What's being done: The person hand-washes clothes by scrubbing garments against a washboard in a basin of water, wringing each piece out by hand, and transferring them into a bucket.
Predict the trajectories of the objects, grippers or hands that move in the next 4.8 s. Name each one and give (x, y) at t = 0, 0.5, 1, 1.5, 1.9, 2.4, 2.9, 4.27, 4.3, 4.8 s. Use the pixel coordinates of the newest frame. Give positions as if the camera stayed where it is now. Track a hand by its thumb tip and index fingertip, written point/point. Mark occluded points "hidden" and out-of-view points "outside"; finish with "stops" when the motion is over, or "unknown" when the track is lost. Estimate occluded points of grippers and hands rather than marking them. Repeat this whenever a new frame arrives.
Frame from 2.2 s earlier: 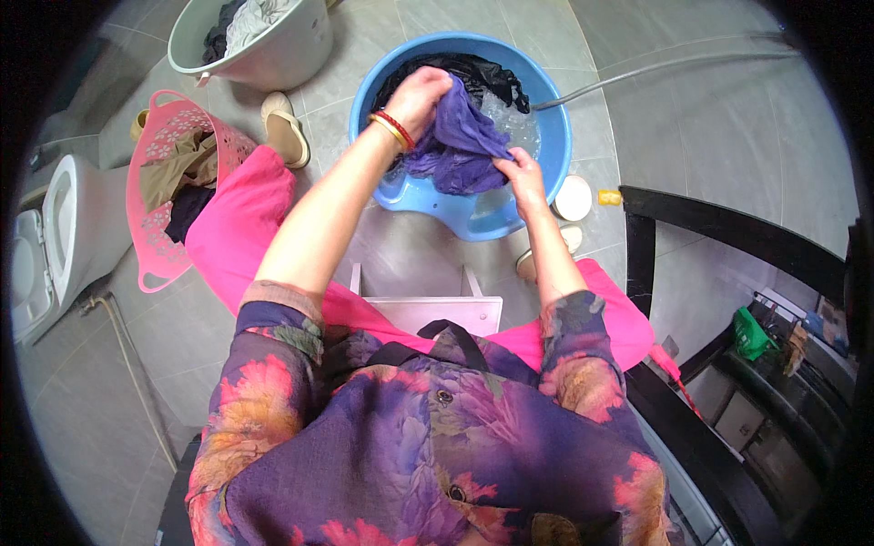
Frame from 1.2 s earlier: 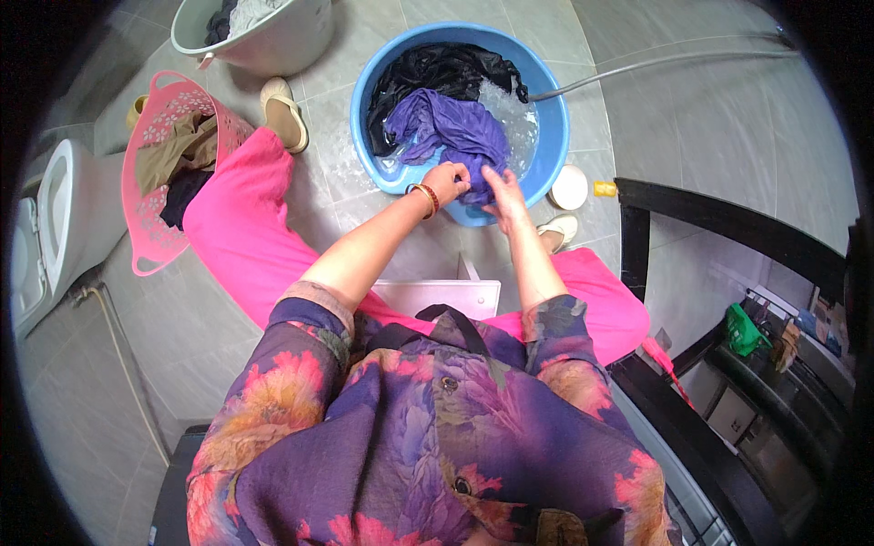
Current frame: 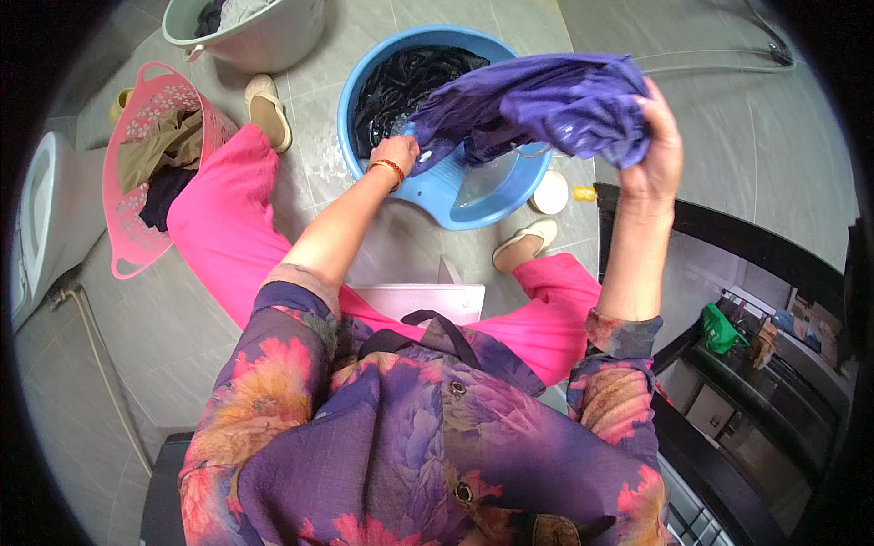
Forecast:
purple garment: (535, 104) (471, 126) (554, 94) (465, 104) (473, 136) (443, 107) (444, 107) (503, 132) (502, 129) (428, 123)
left hand: (410, 153)/(407, 146) (418, 166)/(404, 148) (419, 128)/(415, 129) (417, 110)/(402, 104) (450, 122)/(425, 103) (440, 149)/(433, 125) (432, 151)/(421, 136) (520, 99)/(522, 96) (511, 95)/(514, 89) (481, 148)/(485, 138)
right hand: (636, 94)/(622, 65) (518, 161)/(515, 151) (659, 97)/(639, 68) (542, 155)/(530, 143) (530, 198)/(522, 171) (476, 170)/(480, 161) (485, 164)/(488, 162) (523, 183)/(525, 175) (523, 184)/(527, 176) (467, 169)/(470, 176)

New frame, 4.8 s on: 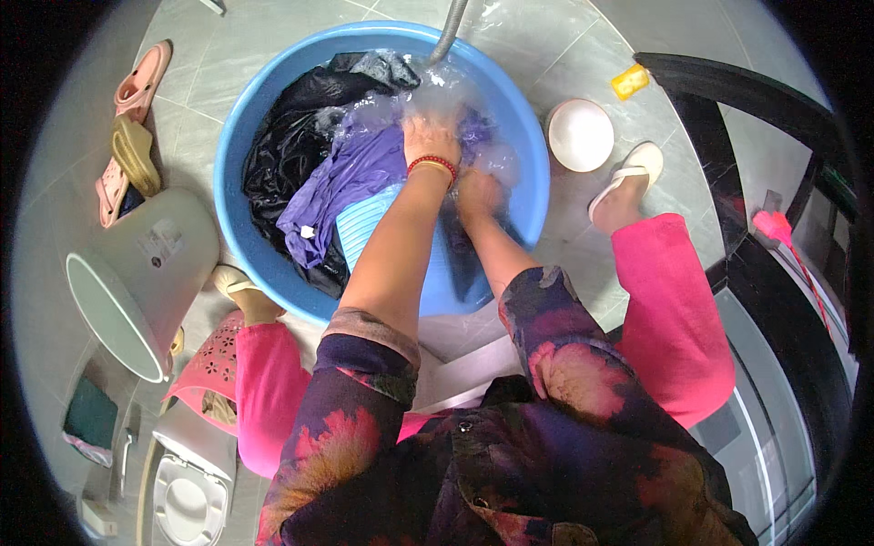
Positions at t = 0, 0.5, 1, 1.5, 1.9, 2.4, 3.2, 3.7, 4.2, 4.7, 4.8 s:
purple garment: (371, 161) (404, 134) (455, 344) (339, 527) (407, 184) hidden (445, 110) (430, 86) (309, 120) (198, 355) (336, 222)
left hand: (456, 132)/(451, 111) (388, 98)/(383, 93) (125, 75)/(328, 52) unknown
right hand: (461, 167)/(475, 164) (480, 155)/(496, 139) (695, 398)/(667, 261) unknown

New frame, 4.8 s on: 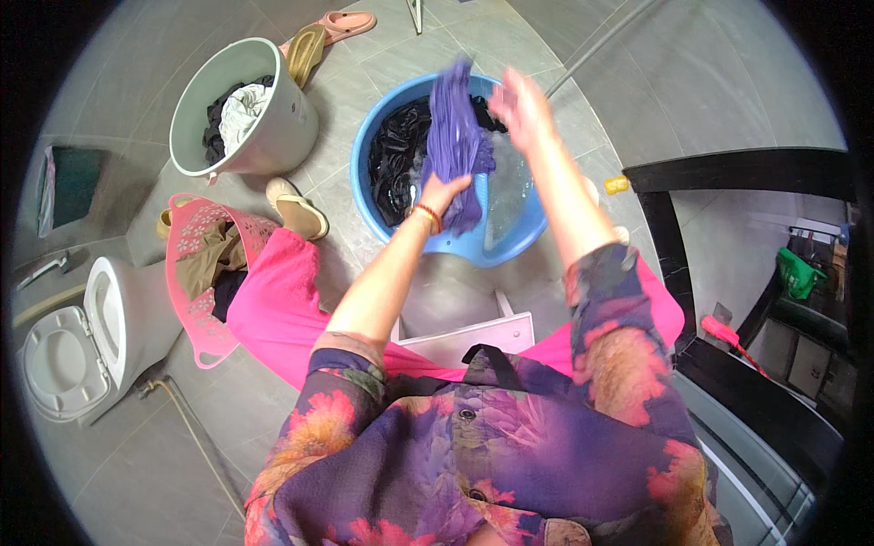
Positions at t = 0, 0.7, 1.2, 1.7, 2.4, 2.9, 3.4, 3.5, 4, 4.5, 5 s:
purple garment: (455, 143) (469, 191) (468, 152) (454, 176) (475, 206) (449, 159) (478, 221) (471, 211) (488, 198) (476, 167) (461, 198)
left hand: (464, 174)/(455, 162) (468, 227)/(462, 223) (401, 186)/(446, 195) (478, 172)/(458, 167) (431, 174)/(482, 180) (477, 178)/(479, 181) (481, 193)/(488, 192) (476, 192)/(482, 190) (480, 186)/(485, 182) (510, 190)/(504, 192) (464, 179)/(475, 187)
right hand: (506, 70)/(495, 75) (474, 219)/(454, 219) (525, 159)/(478, 144) (450, 210)/(448, 209) (497, 199)/(440, 188) (467, 225)/(466, 227) (498, 229)/(486, 236) (503, 238)/(491, 253) (534, 185)/(543, 174) (456, 255)/(453, 251) (494, 178)/(478, 177)

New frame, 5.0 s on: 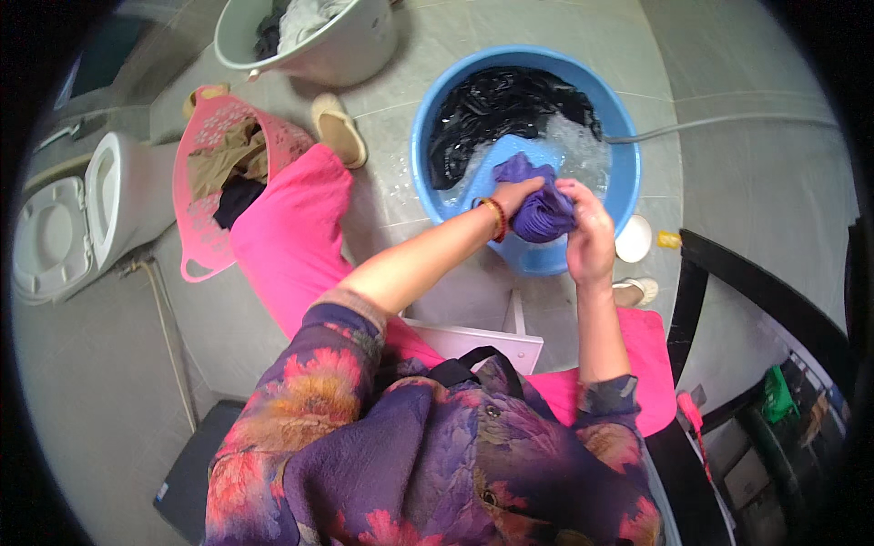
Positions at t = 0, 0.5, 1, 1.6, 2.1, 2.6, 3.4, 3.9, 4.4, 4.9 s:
purple garment: (539, 205) (556, 272) (591, 266) (561, 282) (575, 287) (551, 308) (540, 208) (570, 217) (541, 234) (534, 219)
left hand: (548, 183)/(553, 195) (545, 270)/(536, 239) (557, 185)/(592, 193) (552, 214)/(567, 175) (545, 142)/(618, 167) (600, 230)/(585, 231) (563, 321)/(601, 260) (558, 171)/(544, 147) (614, 184)/(616, 179) (591, 165)/(587, 170)
right hand: (589, 211)/(573, 201) (554, 238)/(552, 227) (623, 275)/(591, 240) (520, 241)/(521, 229) (610, 254)/(558, 207) (520, 250)/(514, 244) (540, 225)/(534, 223) (612, 240)/(612, 231) (505, 302)/(512, 289) (505, 271)/(504, 263)

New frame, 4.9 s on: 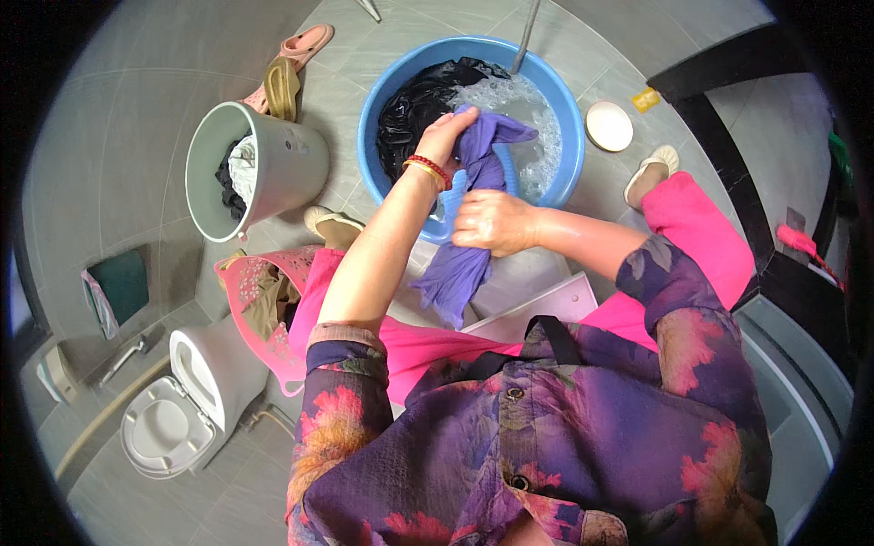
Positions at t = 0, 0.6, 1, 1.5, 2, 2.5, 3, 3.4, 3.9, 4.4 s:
purple garment: (475, 188) (513, 96) (513, 75) (227, 104) (228, 183) stops
dark navy shorts: (289, 314) (289, 314) (289, 314) (289, 314) (289, 314) (314, 320) (184, 412) (159, 403) (390, 198) (424, 166)
left hand: (469, 113)/(475, 118) (463, 178)/(446, 111) (472, 165)/(439, 130) (200, 176)/(181, 171) (266, 260)/(262, 268) (319, 320)/(314, 319) (108, 390)/(108, 379) (38, 355)/(41, 335) (174, 182)/(198, 172) (326, 174)/(337, 150)
right hand: (477, 245)/(469, 240) (547, 55)/(508, 51) (495, 81)/(480, 56) (562, 123)/(550, 128) (573, 155)/(569, 158) (554, 179)/(556, 182) (489, 171)/(490, 167) (402, 135)/(410, 91) (580, 45)/(580, 40) (564, 56)/(565, 28)

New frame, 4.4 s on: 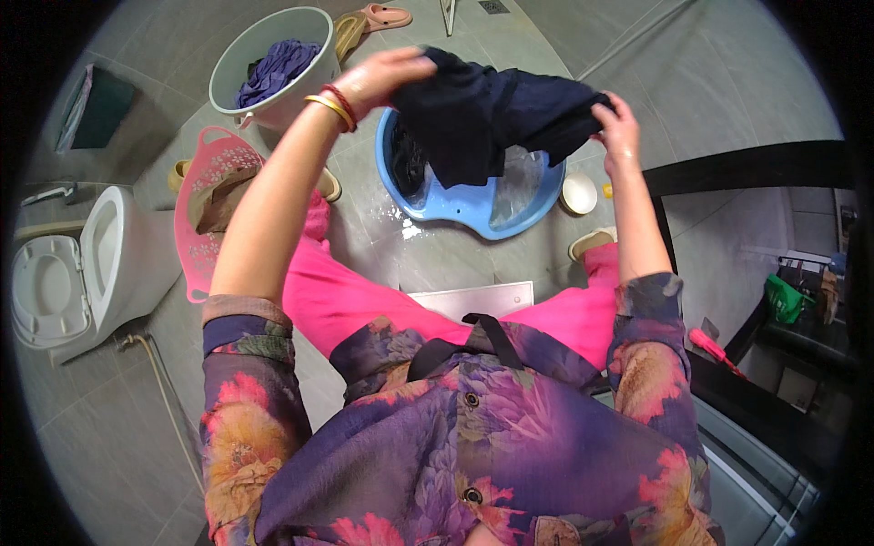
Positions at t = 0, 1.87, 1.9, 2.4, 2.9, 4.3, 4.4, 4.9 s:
dark navy shorts: (492, 112) (494, 162) (498, 164) (507, 144) (483, 121) (473, 133) (475, 114) (499, 139)
left hand: (434, 73)/(435, 72) (509, 176)/(504, 166) (509, 173)/(504, 164) (470, 147)/(473, 145) (416, 148)/(421, 145) (432, 166)/(441, 162) (430, 119)/(437, 117) (463, 162)/(446, 131)
right hand: (593, 112)/(601, 99) (516, 191)/(524, 173) (515, 189)/(522, 171) (535, 176)/(531, 174) (562, 170)/(560, 170) (521, 137)/(521, 133) (546, 126)/(546, 120) (515, 196)/(529, 178)

